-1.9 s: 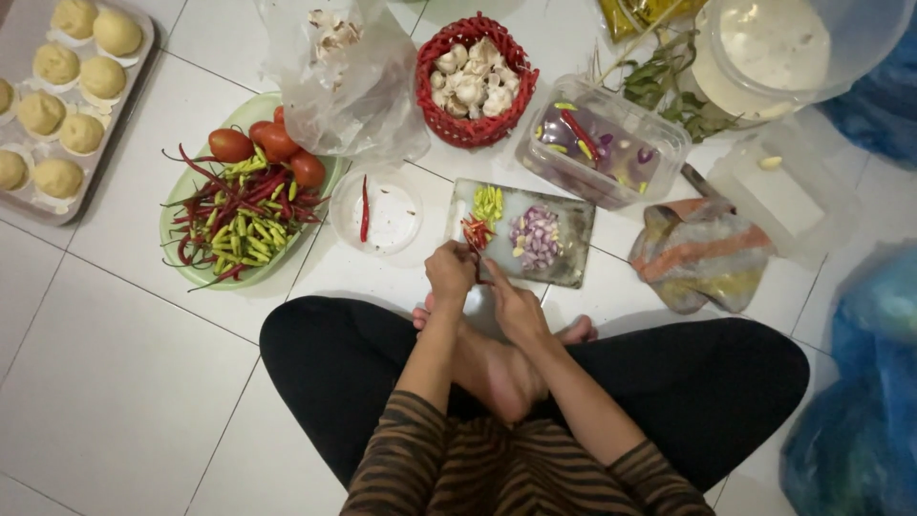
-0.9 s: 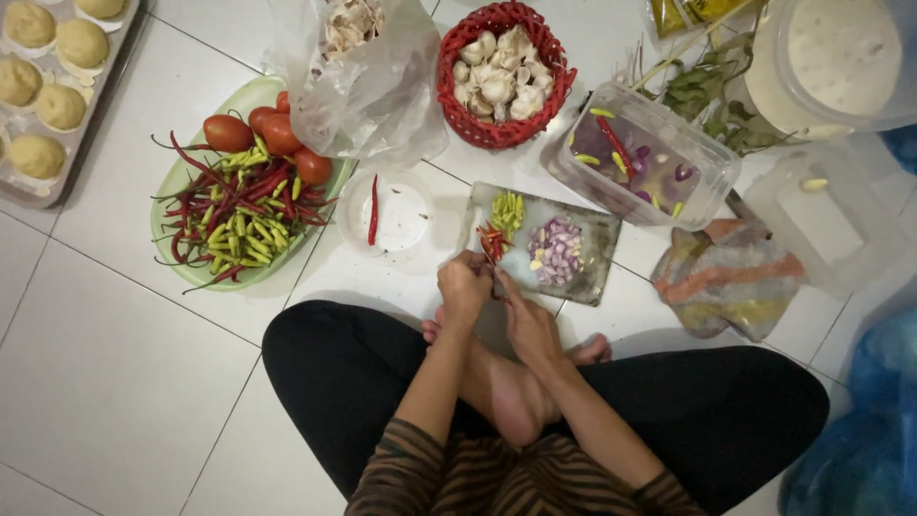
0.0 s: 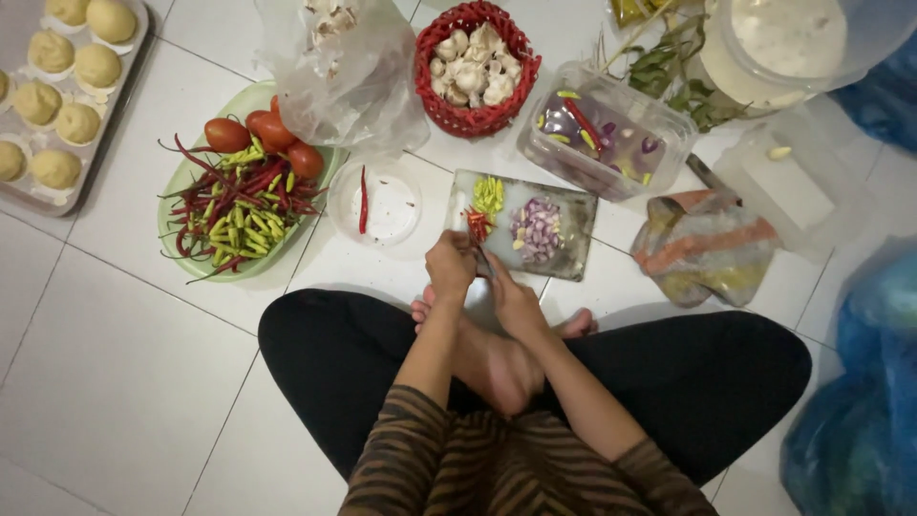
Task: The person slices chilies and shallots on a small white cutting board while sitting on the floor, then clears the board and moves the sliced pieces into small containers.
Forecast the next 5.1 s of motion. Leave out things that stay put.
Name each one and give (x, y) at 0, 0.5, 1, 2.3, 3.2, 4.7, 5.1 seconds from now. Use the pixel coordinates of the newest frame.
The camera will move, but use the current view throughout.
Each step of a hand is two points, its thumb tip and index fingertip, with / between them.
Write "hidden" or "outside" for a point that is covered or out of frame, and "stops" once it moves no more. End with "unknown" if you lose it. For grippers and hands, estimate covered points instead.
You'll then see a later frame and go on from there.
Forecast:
long red chili: (477, 258) (477, 253) (474, 251) (474, 245) (470, 242) (490, 244) (492, 241)

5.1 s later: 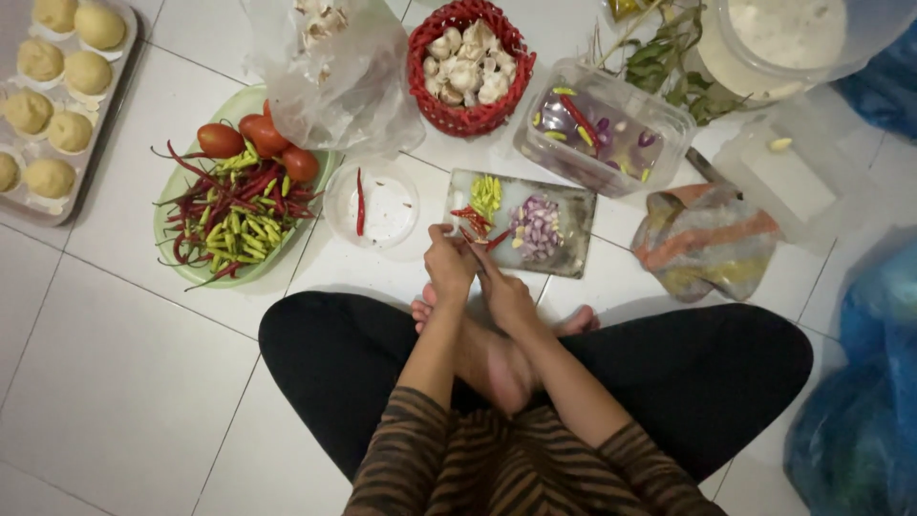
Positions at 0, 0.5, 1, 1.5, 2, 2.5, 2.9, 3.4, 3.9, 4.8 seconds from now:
small knife with blue handle: (473, 247) (485, 259) (483, 263) (480, 259) (479, 258) (478, 263) (477, 264) (480, 264) (473, 255) (481, 264)
long red chili: (490, 242) (498, 264) stops
left hand: (464, 248)/(449, 235) (458, 247)/(447, 229) (455, 250)/(443, 230) (468, 247)/(464, 247) (466, 253)/(464, 247) (460, 250)/(449, 241) stops

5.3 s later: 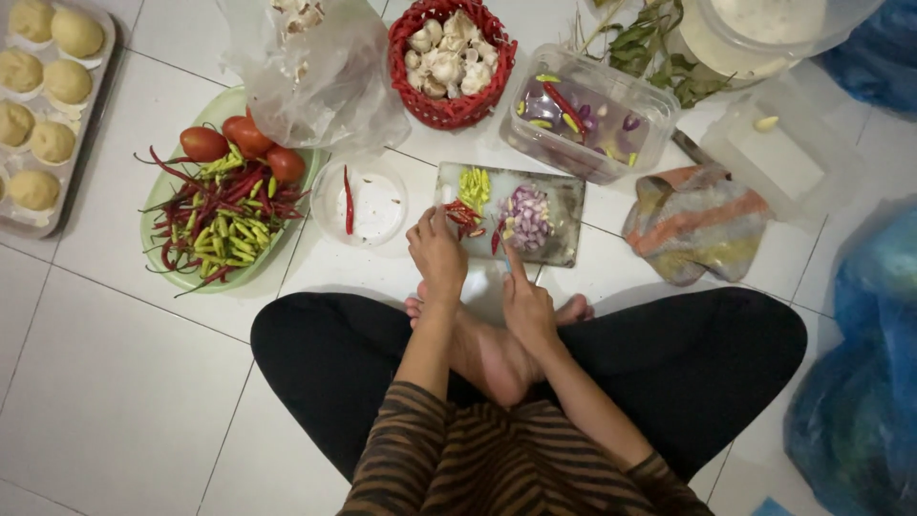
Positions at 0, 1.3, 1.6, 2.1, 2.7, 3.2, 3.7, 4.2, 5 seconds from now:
left hand: (445, 237)/(443, 209) (445, 228)/(443, 203) (439, 224)/(444, 198) (434, 213)/(437, 212) (437, 219)/(445, 199) (437, 215)/(438, 213) (444, 204)/(440, 200) (483, 244)/(471, 232) (476, 240)/(455, 228)
right hand: (508, 279)/(505, 245) (509, 252)/(511, 225) (510, 259)/(513, 229) (501, 261)/(504, 232) (502, 263)/(504, 233) (501, 260)/(502, 231) (507, 259)/(509, 229) stops

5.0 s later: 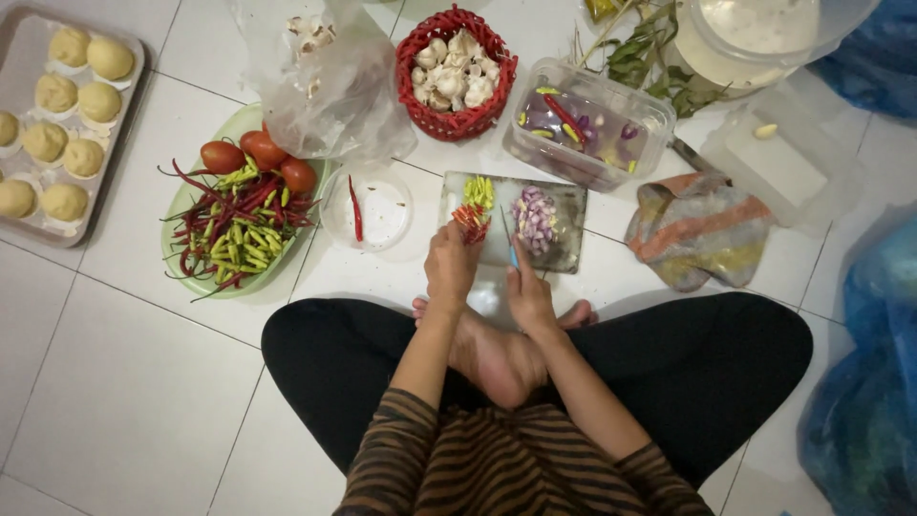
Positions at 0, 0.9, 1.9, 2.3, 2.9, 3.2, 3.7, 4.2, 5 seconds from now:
small knife with blue handle: (512, 249) (505, 253) (550, 253) (538, 248) (518, 252) (521, 251) (521, 257) (523, 243) (539, 273)
left hand: (480, 247)/(460, 235) (465, 254)/(454, 215) (470, 254)/(458, 222) (465, 255)/(458, 223) (470, 255)/(449, 235) (466, 254)/(452, 234) (487, 252)/(457, 226) (482, 239)/(473, 235) (550, 243)/(543, 211)
right hand: (511, 269)/(513, 235) (505, 269)/(508, 243) (560, 269)/(555, 253) (545, 261)/(542, 243) (523, 269)/(523, 244) (523, 267)/(525, 242) (519, 270)/(522, 242) (524, 272)/(521, 251) (672, 277)/(684, 250)

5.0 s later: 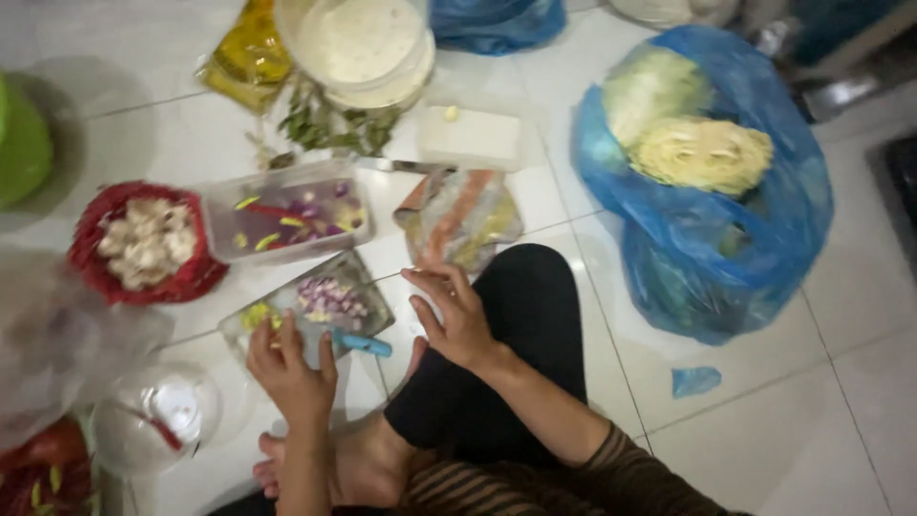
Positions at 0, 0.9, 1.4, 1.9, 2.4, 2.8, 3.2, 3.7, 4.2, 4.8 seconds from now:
blue plastic bag holding cabbage: (705, 186) (700, 195) (696, 195) (737, 245) stops
metal knife with dark handle: (405, 166) (405, 166) (405, 166) (405, 166) (405, 166) (405, 166) (405, 166) (405, 166) (405, 166) (360, 146)
left hand: (323, 332)/(288, 315) (605, 268)/(619, 231) (592, 268)/(602, 228) (515, 359)/(429, 343) outside outside outside (233, 502)/outside (246, 323)/(151, 314) (294, 263)/(244, 244)
right hand: (415, 299)/(406, 273) (625, 286)/(632, 282) (608, 296)/(609, 294) (610, 341)/(723, 362) (601, 453)/outside (622, 504)/outside (703, 414)/(896, 501) (722, 281)/(702, 232) (454, 180)/(422, 130) (404, 154)/(407, 151)

